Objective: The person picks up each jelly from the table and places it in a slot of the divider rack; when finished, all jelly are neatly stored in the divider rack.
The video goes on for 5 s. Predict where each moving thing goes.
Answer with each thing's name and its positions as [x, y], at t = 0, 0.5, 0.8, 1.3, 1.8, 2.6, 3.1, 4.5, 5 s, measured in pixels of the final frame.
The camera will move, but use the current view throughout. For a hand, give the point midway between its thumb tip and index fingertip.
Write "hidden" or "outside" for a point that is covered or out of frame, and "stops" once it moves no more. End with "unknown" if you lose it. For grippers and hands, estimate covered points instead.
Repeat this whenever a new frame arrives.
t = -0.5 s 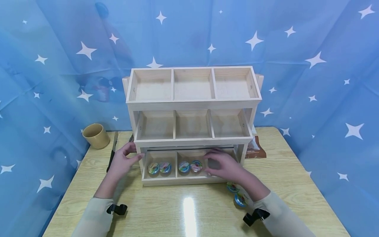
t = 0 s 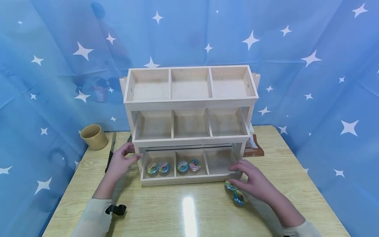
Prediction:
blue jelly cup with colorful lid: [239, 198] [239, 197] [240, 197] [242, 198] [244, 191] [224, 169] [216, 162] [213, 165] [213, 165]
right hand: [234, 178] [242, 193] [242, 199] [243, 200] [245, 194] [226, 172] [217, 164] [216, 166] [219, 163]

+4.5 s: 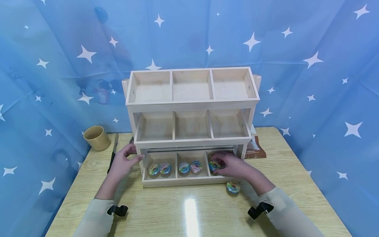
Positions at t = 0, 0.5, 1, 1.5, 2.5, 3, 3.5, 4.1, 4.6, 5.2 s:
blue jelly cup with colorful lid: [233, 187] [233, 187] [233, 187] [233, 187] [231, 192] [231, 193] [232, 181] [229, 167] stops
right hand: [217, 168] [220, 165] [233, 175] [240, 187] [234, 194] [232, 195] [234, 184] [231, 168] stops

